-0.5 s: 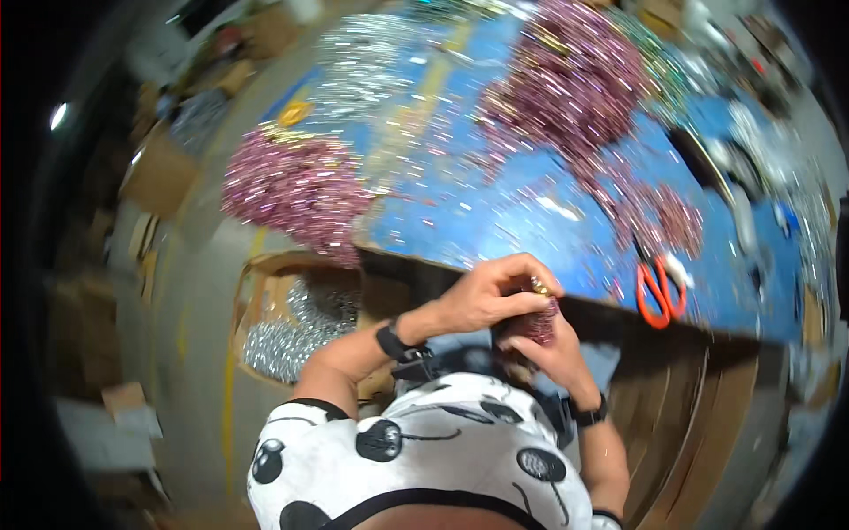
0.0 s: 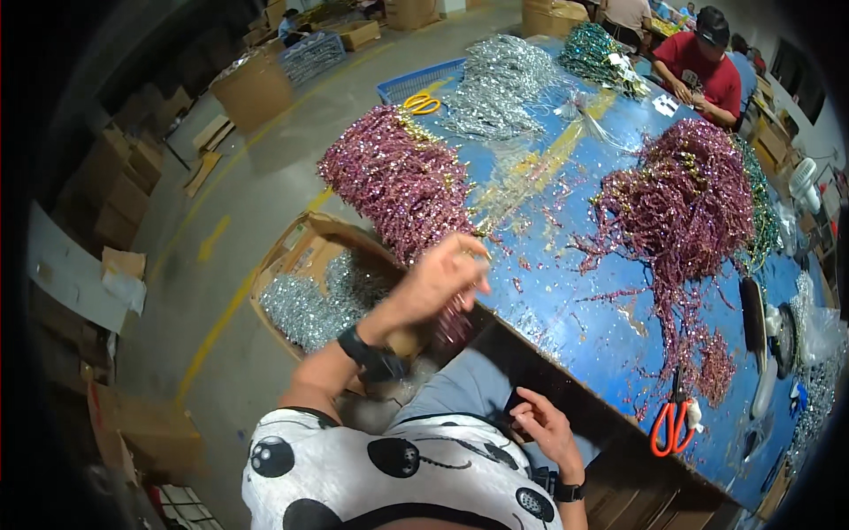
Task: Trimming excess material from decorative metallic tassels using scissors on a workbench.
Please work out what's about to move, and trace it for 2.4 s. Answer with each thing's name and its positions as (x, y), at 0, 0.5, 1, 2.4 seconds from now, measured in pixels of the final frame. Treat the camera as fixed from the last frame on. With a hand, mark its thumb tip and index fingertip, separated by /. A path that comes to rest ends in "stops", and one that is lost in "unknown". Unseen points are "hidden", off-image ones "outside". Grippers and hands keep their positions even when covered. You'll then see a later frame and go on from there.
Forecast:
large heap of pink metallic tassels: (683, 199) (683, 199) (683, 199) (656, 244)
left hand: (481, 261)/(485, 254) (495, 209)/(503, 178) (645, 161)/(615, 122) (583, 213)/(602, 181)
right hand: (518, 419)/(519, 393) (634, 408)/(643, 392) (616, 432)/(625, 417) (615, 405)/(638, 385)

